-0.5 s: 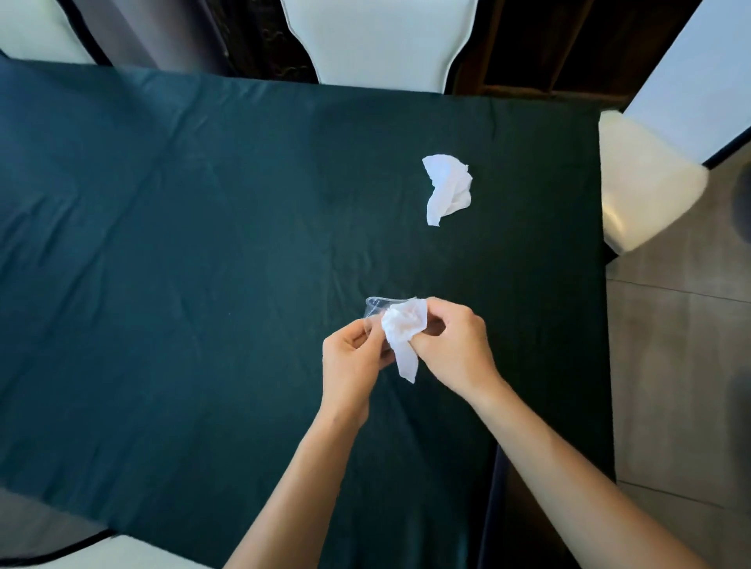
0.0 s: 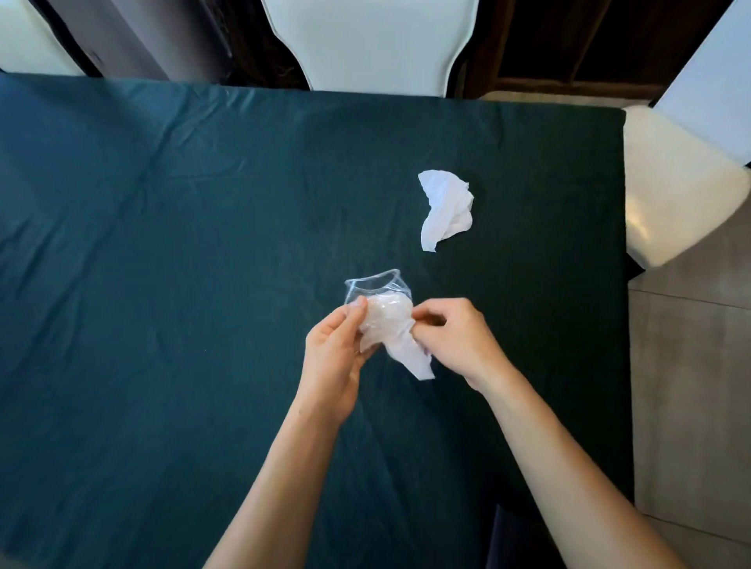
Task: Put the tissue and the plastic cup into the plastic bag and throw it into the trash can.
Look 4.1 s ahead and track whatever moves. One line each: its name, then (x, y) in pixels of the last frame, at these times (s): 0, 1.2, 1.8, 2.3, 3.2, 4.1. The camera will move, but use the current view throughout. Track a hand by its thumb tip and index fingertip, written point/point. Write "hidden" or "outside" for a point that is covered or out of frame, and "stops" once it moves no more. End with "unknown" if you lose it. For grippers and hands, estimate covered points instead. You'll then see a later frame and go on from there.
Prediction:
small clear plastic bag: (378, 303) (298, 294) (146, 349) outside hidden outside
crumpled white tissue: (394, 328) (306, 301) (160, 363) hidden hidden hidden
crumpled white tissue: (446, 208) (427, 236) (277, 309) outside hidden outside
left hand: (364, 304)/(385, 314) (283, 294)/(299, 303) (108, 363)/(153, 352) outside unknown
right hand: (413, 330)/(403, 330) (434, 237)/(430, 235) (292, 302)/(287, 308) outside unknown

